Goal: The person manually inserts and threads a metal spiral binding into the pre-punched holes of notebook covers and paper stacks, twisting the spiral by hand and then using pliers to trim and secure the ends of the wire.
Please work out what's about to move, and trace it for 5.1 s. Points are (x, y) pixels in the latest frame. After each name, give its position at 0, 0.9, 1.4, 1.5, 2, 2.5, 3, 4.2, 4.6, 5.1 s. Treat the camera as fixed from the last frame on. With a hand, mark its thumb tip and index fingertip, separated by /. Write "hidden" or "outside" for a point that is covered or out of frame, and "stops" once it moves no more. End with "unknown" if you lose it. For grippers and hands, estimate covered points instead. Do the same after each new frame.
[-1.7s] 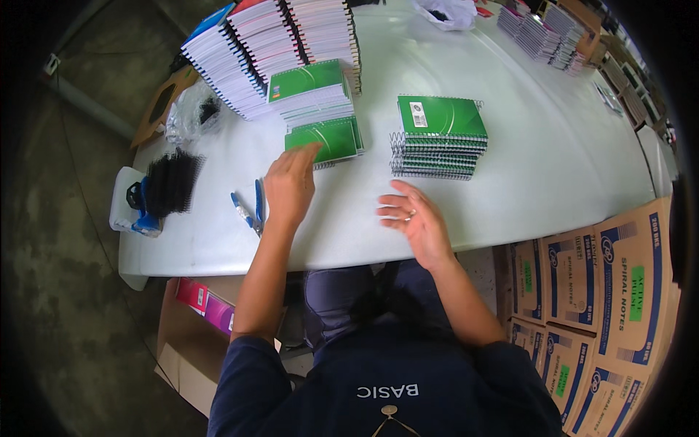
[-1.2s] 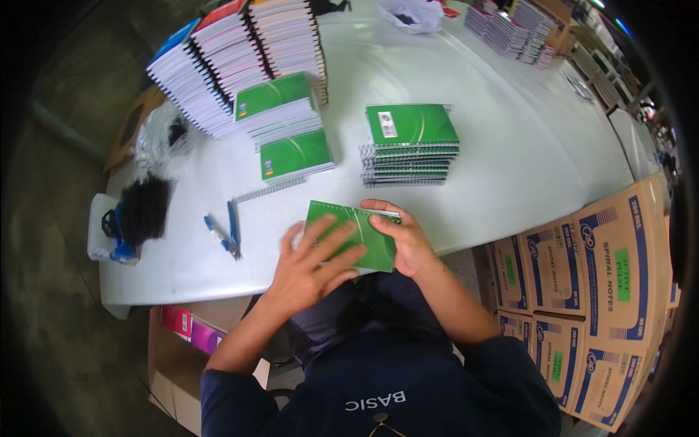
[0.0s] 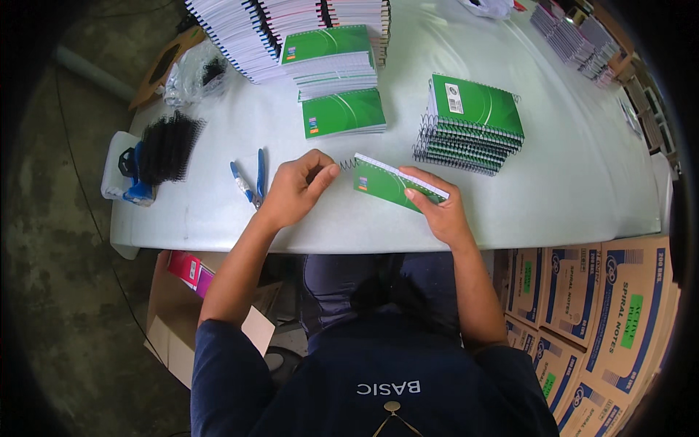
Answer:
green notebook: (398, 184) (384, 201) (357, 235) (358, 246) (366, 227) (365, 217) (367, 211) (366, 225) (356, 254) (342, 220)
black spiral coil: (336, 167) (311, 183) (296, 203) (273, 223) (295, 235) (306, 211) (308, 205) (298, 194) (296, 243) (295, 208)
left hand: (335, 170)/(328, 172) (359, 194)/(354, 156) (352, 283)/(329, 226) (342, 283)/(319, 232) (322, 239)/(317, 198) (315, 208)/(305, 207) (304, 189)/(301, 207) (355, 291)/(353, 236) (350, 257)/(306, 206) (374, 284)/(362, 224)
right hand: (409, 192)/(400, 172) (399, 208)/(391, 191) (373, 244)/(357, 226) (371, 246)/(354, 231) (376, 230)/(363, 214) (378, 220)/(368, 206) (379, 219)/(371, 204) (377, 230)/(369, 214) (365, 244)/(346, 232) (361, 235)/(349, 217)

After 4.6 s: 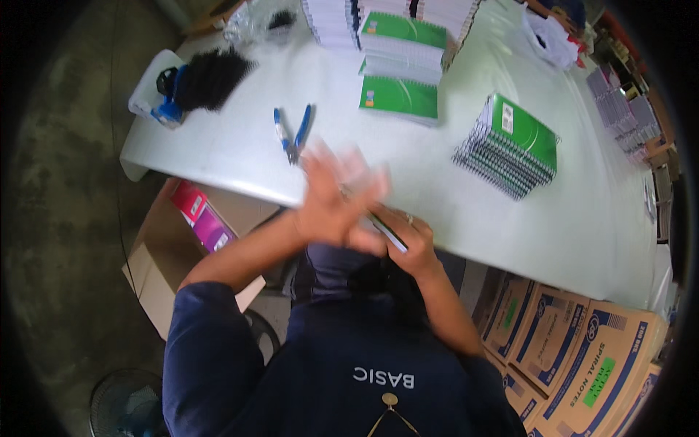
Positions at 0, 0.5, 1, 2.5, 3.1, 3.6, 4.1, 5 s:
green notebook: (382, 227) (377, 193) (388, 224) (365, 186) (381, 195) (382, 199) (543, 84) (531, 133)
black spiral coil: (343, 191) (351, 162) hidden (361, 177) (371, 178) (376, 189) (570, 89) (536, 115)
left hand: (370, 232)/(350, 166) (386, 264)/(395, 201) (407, 238)/(400, 170) (377, 269)/(387, 212) (395, 205)/(407, 194) (394, 207)/(406, 193) (546, 128)/(553, 99) (446, 97)/(441, 90)
right hand: (389, 223)/(378, 204) (387, 214)/(384, 192) (371, 219)/(371, 188) (380, 202)/(378, 175) (374, 197)/(370, 183) (374, 203)/(372, 188) (594, 172)/(589, 150) (523, 203)/(536, 193)

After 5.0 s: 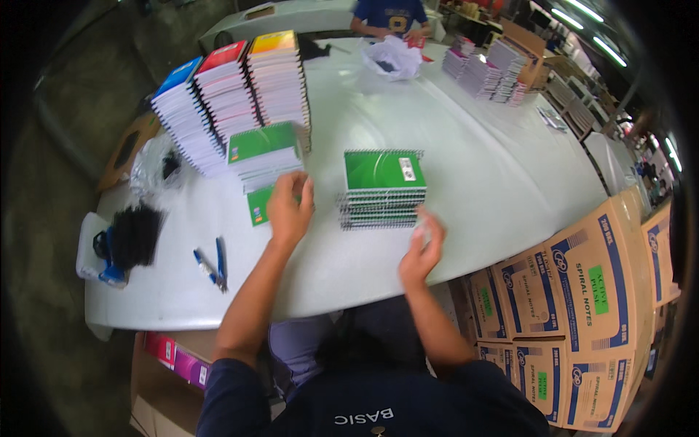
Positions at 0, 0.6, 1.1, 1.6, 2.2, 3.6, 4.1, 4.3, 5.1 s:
left hand: (309, 184)/(303, 180) (299, 206)/(298, 203) (295, 207)/(294, 204) (296, 208)/(295, 206) (296, 209)/(295, 206) (303, 210)/(302, 206) (301, 211)/(300, 206) stops
right hand: (411, 228)/(418, 213) (346, 262)/(350, 262) (348, 255)/(351, 258) (348, 256)/(351, 258) (346, 255)/(349, 260) (388, 254)/(397, 254) (399, 247)/(412, 248) (385, 252)/(390, 245) (350, 276)/(368, 225)

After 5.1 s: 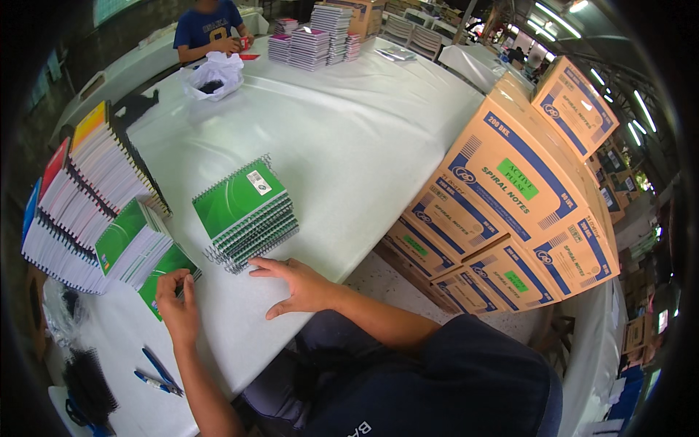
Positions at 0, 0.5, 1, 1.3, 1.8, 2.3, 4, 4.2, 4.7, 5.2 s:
green notebook: (168, 279) (168, 279) (168, 279) (168, 279) (164, 274) (243, 288) hidden (236, 297) stops
bunch of black spiral coils: (95, 385) (95, 385) (95, 385) (95, 385) (95, 385) (95, 385) (121, 385) (107, 381) (126, 363) (126, 363)
left hand: (187, 278)/(184, 276) (188, 278)/(185, 276) (187, 278)/(184, 276) (189, 278)/(187, 275) (179, 292)/(171, 275) (131, 342)/(109, 330) (148, 359)/(124, 359) (135, 356)/(102, 370) (114, 350)/(103, 359) (98, 353)/(101, 364)
right hand: (269, 314)/(255, 256) (268, 308)/(253, 267) (268, 305)/(252, 273) (272, 303)/(259, 280) (280, 288)/(269, 281) (254, 289)/(241, 279) unknown

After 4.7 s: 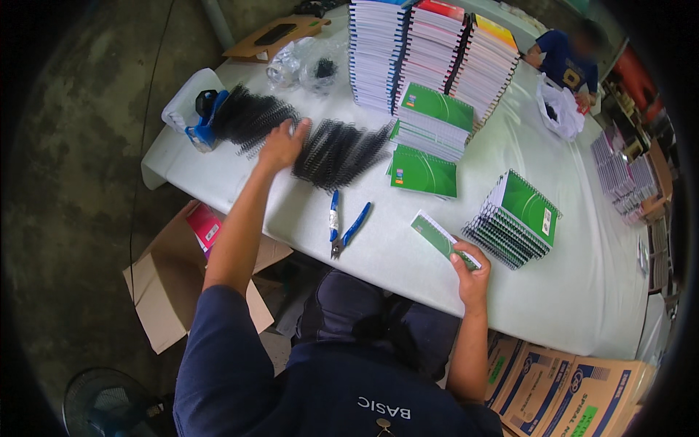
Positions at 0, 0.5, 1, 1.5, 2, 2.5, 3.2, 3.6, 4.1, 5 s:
bunch of black spiral coils: (339, 154) (339, 154) (339, 154) (339, 154) (339, 154) (339, 154) (345, 154) (344, 154) (344, 154) (351, 136)
left hand: (316, 132)/(293, 122) (295, 115)/(282, 121) (307, 117)/(295, 107) (291, 116)/(281, 117) (296, 115)/(284, 118) (296, 111)/(293, 122) (325, 125)/(313, 115) (320, 101)/(320, 96) (288, 124)/(308, 126) (350, 151)/(333, 111)
right hand: (454, 256)/(454, 248) (456, 256)/(456, 247) (461, 257)/(462, 249) (460, 255)/(462, 247) (461, 255)/(463, 247) (461, 255)/(464, 247) (462, 254)/(465, 244) (462, 249)/(464, 239) (460, 247)/(463, 236) (460, 247)/(462, 232)

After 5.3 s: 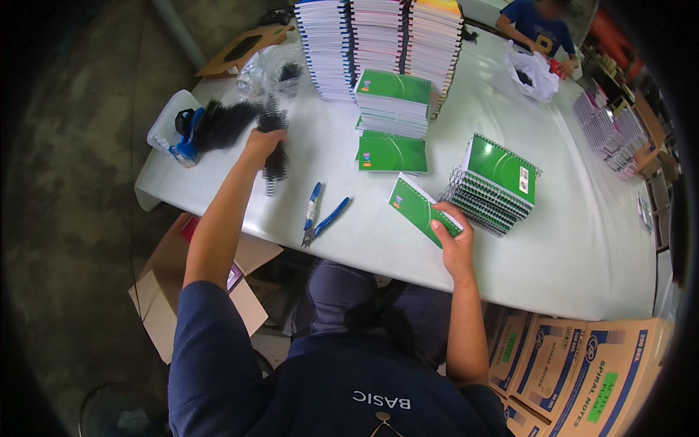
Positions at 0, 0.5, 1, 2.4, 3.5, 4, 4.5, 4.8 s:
green notebook: (425, 210) (431, 211) (426, 211) (425, 217) (417, 232) (386, 261) (398, 261) (395, 266)
bunch of black spiral coils: (273, 144) (296, 140) (303, 122) (314, 126) stops
black spiral coil: hidden hidden hidden (383, 187) (370, 175) (339, 219) (357, 222) (356, 228)
left hand: (284, 136)/(275, 135) (323, 127)/(322, 127) (313, 138)/(314, 122) (386, 181)/(371, 192) (395, 259)/(403, 203) (375, 267)/(350, 197) (382, 283)/(375, 228) (378, 296)/(388, 247)
right hand: (435, 223)/(434, 209) (440, 224)/(439, 212) (437, 226)/(437, 210) (432, 226)/(430, 206) (425, 242)/(426, 225) (406, 264)/(400, 245) (403, 265)/(398, 247) (399, 261)/(394, 241)

